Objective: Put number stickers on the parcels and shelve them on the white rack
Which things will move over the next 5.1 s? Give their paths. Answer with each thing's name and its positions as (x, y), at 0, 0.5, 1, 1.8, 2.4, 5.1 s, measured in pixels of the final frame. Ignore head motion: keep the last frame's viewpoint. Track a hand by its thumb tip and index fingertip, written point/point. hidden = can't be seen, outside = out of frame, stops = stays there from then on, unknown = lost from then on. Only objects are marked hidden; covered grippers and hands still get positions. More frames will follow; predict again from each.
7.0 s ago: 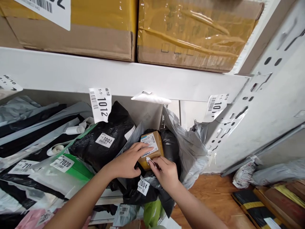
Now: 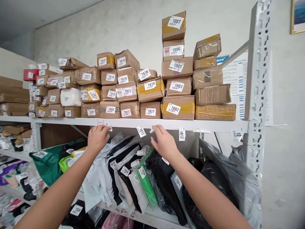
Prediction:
number sticker 1008: (152, 130) (154, 131) (156, 131) (218, 114) (214, 115) (214, 114)
number sticker 1009: (109, 127) (109, 127) (109, 127) (109, 127) hidden (138, 184)
left hand: (108, 133)/(109, 129) (149, 136)/(149, 131) (154, 128)/(155, 128) (210, 127)/(218, 120) (137, 124)/(136, 119) (141, 189)/(135, 173)
right hand: (154, 137)/(151, 128) (155, 137)/(155, 136) (158, 133)/(158, 135) (230, 111)/(233, 107) (216, 128)/(217, 113) (174, 93)/(173, 90)

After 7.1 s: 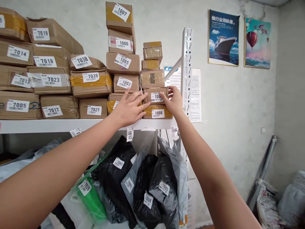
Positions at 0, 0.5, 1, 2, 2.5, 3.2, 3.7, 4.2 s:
number sticker 1010: hidden (146, 129) (148, 132) (158, 98) (153, 79) stops
left hand: (144, 112)/(149, 103) (126, 148)/(134, 142) (141, 144)/(149, 137) (129, 131)/(130, 112) (149, 94)/(151, 82) (147, 97)/(147, 83) (128, 139)/(131, 125) (125, 221)/(130, 206)
right hand: (161, 94)/(167, 88) (147, 136)/(149, 129) (151, 136)/(153, 139) (162, 99)/(166, 104) (156, 80)/(157, 74) (156, 77)/(166, 73) (175, 109)/(181, 109) (180, 135)/(184, 132)

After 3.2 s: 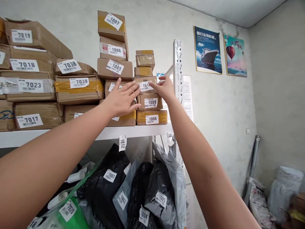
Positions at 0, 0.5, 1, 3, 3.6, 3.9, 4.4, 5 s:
number sticker 1011: (170, 135) (170, 135) (169, 137) (141, 71) (147, 70) stops
left hand: (140, 103)/(140, 89) (119, 150)/(123, 134) outside (101, 142)/(110, 129) (141, 70)/(137, 63) (145, 69)/(137, 66) (142, 76)/(139, 67) (124, 115)/(125, 113)
right hand: (148, 83)/(158, 79) (169, 115)/(175, 115) (174, 140)/(178, 138) (139, 71)/(143, 67) (147, 67)/(153, 62) (150, 69)/(156, 72) (148, 71)/(153, 74) (117, 145)/(128, 141)

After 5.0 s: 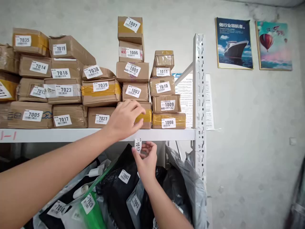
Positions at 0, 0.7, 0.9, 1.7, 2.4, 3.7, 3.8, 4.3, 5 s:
flat yellow-edged box with white shipping label: (164, 53) (164, 53) (164, 53) (164, 53) (164, 53) (166, 39) (142, 108) outside outside
number sticker 1012: (138, 146) (154, 151) (165, 126) (167, 59) (164, 63) (156, 60) (156, 60) (156, 60) hidden
number sticker 1013: (86, 147) (86, 147) hidden hidden hidden (83, 147) (83, 146) (67, 173) outside
left hand: (141, 118)/(143, 116) (155, 146)/(154, 147) (168, 131)/(162, 127) (165, 60)/(159, 55) (162, 61)/(156, 58) (78, 144)/(72, 144) (80, 147)/(73, 146) (64, 179)/(58, 180) outside
right hand: (133, 149)/(144, 144) (148, 165)/(156, 164) (160, 138)/(172, 131) (166, 63)/(170, 58) (166, 58)/(171, 61) (159, 59)/(180, 38) (142, 136)/(162, 96) outside outside

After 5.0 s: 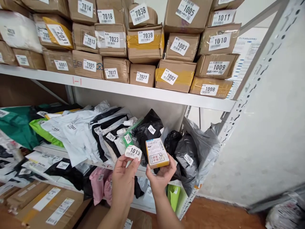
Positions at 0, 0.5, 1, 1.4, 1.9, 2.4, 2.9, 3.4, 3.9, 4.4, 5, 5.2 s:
flat yellow-edged box with white shipping label: (157, 153) (154, 152) (153, 152) (153, 153) (151, 150) (153, 150) (151, 152) (146, 152) (148, 155) (146, 157) (149, 163) (150, 165)
number sticker 1013: (133, 153) (136, 172) (153, 178) (153, 169) (156, 177) (151, 165) (149, 167) (145, 167) (145, 165) (143, 173) hidden hidden
left hand: (137, 159)/(130, 156) (139, 169)/(136, 169) (149, 179)/(149, 180) (147, 173)/(146, 172) (147, 177)/(149, 178) (146, 163)/(144, 166) (144, 168)/(136, 160) (138, 168)/(137, 164) (139, 169)/(144, 161) (133, 174)/(140, 166) (125, 197)/(141, 185) (128, 189)/(142, 182)
right hand: (150, 165)/(170, 157) (145, 163)/(166, 157) (138, 166)/(150, 150) (144, 167)/(166, 161) (142, 161)/(163, 156) (144, 161)/(165, 156) (142, 164)/(164, 156) (138, 165)/(161, 156) (140, 166)/(160, 155) (136, 175)/(159, 164) (151, 181)/(148, 186) (153, 183)/(149, 185)

